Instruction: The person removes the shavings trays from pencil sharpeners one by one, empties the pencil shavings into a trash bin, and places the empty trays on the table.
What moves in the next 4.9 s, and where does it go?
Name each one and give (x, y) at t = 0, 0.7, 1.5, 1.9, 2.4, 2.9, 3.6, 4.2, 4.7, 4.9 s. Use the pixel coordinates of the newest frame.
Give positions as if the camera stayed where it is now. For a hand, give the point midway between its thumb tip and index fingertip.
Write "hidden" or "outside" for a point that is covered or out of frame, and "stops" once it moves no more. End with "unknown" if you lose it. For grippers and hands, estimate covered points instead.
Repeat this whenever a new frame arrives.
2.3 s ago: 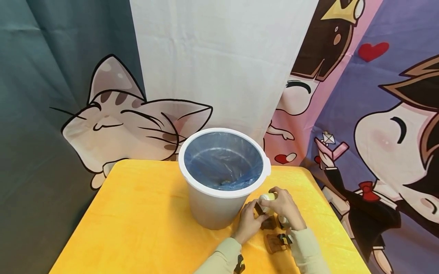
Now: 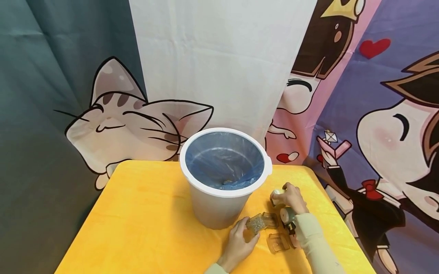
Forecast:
translucent yellow shavings tray: (256, 223) (236, 228) (203, 241) (186, 246) (178, 238) (175, 234) (176, 230) (176, 234) (167, 223) (165, 215)
left hand: (255, 227) (234, 233) (199, 242) (182, 244) (172, 237) (169, 233) (169, 231) (169, 235) (159, 222) (157, 214)
right hand: (278, 194) (278, 198) (275, 178) (270, 168) (262, 164) (263, 156) stops

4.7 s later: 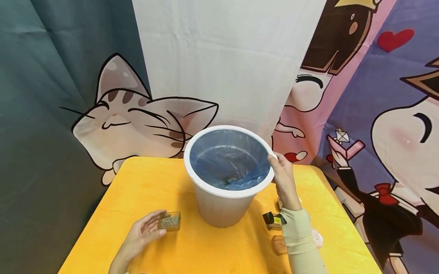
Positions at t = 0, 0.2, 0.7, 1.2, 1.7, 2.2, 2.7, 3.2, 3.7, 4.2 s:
translucent yellow shavings tray: (169, 221) (167, 215) (166, 199) (164, 192) (163, 180) (165, 170) (173, 163) (183, 156) (196, 150) (213, 146)
left hand: (162, 221) (159, 213) (158, 198) (155, 191) (154, 179) (155, 169) (162, 162) (174, 155) (187, 150) (204, 150)

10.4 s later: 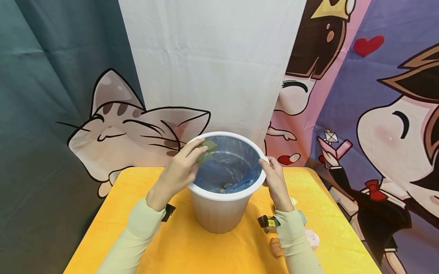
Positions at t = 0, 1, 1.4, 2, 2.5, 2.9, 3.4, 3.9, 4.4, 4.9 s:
translucent yellow shavings tray: (206, 148) (202, 157) (196, 158) (182, 157) (162, 161) (152, 168) (159, 188) (167, 207) (184, 223) (198, 230)
left hand: (200, 155) (193, 155) (189, 155) (174, 155) (153, 161) (143, 168) (150, 187) (159, 208) (178, 226) (193, 235)

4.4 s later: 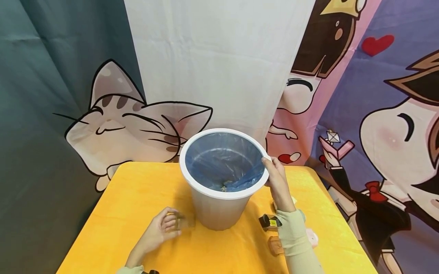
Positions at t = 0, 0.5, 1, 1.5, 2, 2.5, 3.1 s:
translucent yellow shavings tray: (184, 221) (198, 228) (223, 242) (247, 245) (266, 225) (267, 205) (266, 198)
left hand: (178, 224) (193, 233) (217, 245) (246, 249) (268, 225) (261, 209) (260, 198)

